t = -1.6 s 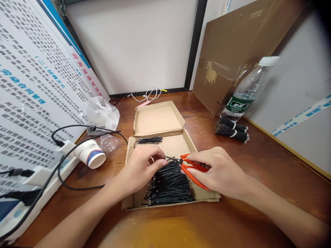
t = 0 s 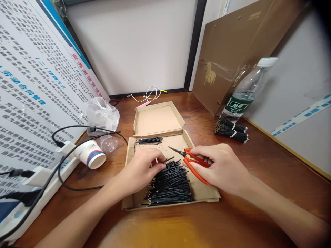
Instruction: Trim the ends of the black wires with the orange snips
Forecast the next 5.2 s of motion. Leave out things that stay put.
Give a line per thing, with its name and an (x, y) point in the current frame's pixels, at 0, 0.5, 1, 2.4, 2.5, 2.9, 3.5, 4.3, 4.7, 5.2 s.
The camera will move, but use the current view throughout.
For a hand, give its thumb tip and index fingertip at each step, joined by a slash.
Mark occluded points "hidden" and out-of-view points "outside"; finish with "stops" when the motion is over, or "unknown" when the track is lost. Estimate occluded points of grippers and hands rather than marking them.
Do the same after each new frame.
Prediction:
orange-handled snips: (190, 158) (191, 157) (191, 155) (169, 145) (171, 145) (172, 144) (169, 147) (167, 150) (170, 148) (178, 149)
short black wire: (168, 159) (157, 151) (154, 150) (155, 150) (155, 150) (155, 150) (155, 150) (155, 150) (155, 150) hidden
short black wire: hidden (163, 162) (163, 162) (162, 159) (163, 160) (163, 161) (161, 162) (159, 164) (158, 156) (154, 146)
left hand: (164, 164)/(164, 167) (151, 155)/(152, 159) (146, 149)/(146, 148) (155, 163)/(154, 166) (155, 163)/(155, 167) (155, 164)/(155, 166) (155, 164)/(155, 167) (151, 164)/(152, 168) (154, 158)/(154, 162) (157, 151)/(161, 150)
right hand: (188, 158)/(186, 160) (188, 158)/(189, 161) (188, 156)/(189, 160) (170, 147)/(174, 152) (170, 144)/(174, 151) (169, 143)/(173, 151) (166, 147)/(170, 152) (162, 152)/(165, 154) (165, 151)/(166, 150) (170, 155)/(173, 155)

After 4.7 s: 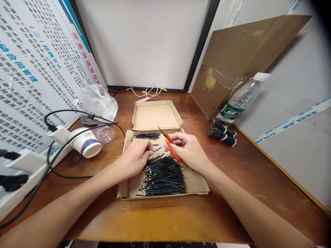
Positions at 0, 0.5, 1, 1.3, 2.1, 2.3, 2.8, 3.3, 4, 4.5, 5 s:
orange-handled snips: (169, 143) (177, 144) (173, 150) stops
short black wire: (157, 149) (155, 138) (155, 142) (156, 142) (155, 142) (155, 142) (154, 139) stops
left hand: (151, 152)/(151, 155) (157, 143)/(160, 144) (157, 142)/(158, 144) (157, 143)/(156, 144) (157, 142)/(157, 144) (157, 142)/(159, 145) stops
right hand: (165, 145)/(165, 144) (170, 149)/(172, 149) (169, 152)/(169, 153) (171, 152)/(168, 152) (169, 152)/(169, 155) (169, 151)/(170, 156) (170, 154)/(171, 157) (169, 153)/(173, 159) stops

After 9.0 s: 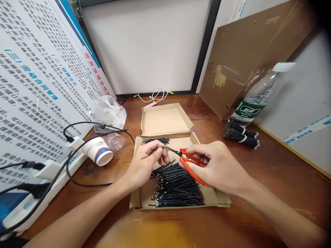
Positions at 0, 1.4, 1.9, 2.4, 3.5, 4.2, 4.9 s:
orange-handled snips: (186, 158) (190, 150) (188, 149) (189, 148) (188, 150) (189, 151) (189, 147)
short black wire: (164, 147) (166, 151) (162, 156) hidden hidden hidden hidden
short black wire: hidden hidden hidden hidden (163, 168) (169, 149) (171, 152)
left hand: (167, 148)/(169, 157) (164, 152)/(167, 155) (159, 148)/(162, 147) (158, 154)/(163, 157) (156, 168)/(159, 171) (160, 153)/(164, 153) (160, 143)/(160, 142)
right hand: (183, 160)/(187, 165) (185, 151)/(191, 160) (186, 150)/(192, 159) (188, 149)/(192, 157) (187, 151)/(192, 160) (183, 154)/(188, 159) (182, 159)/(181, 151)

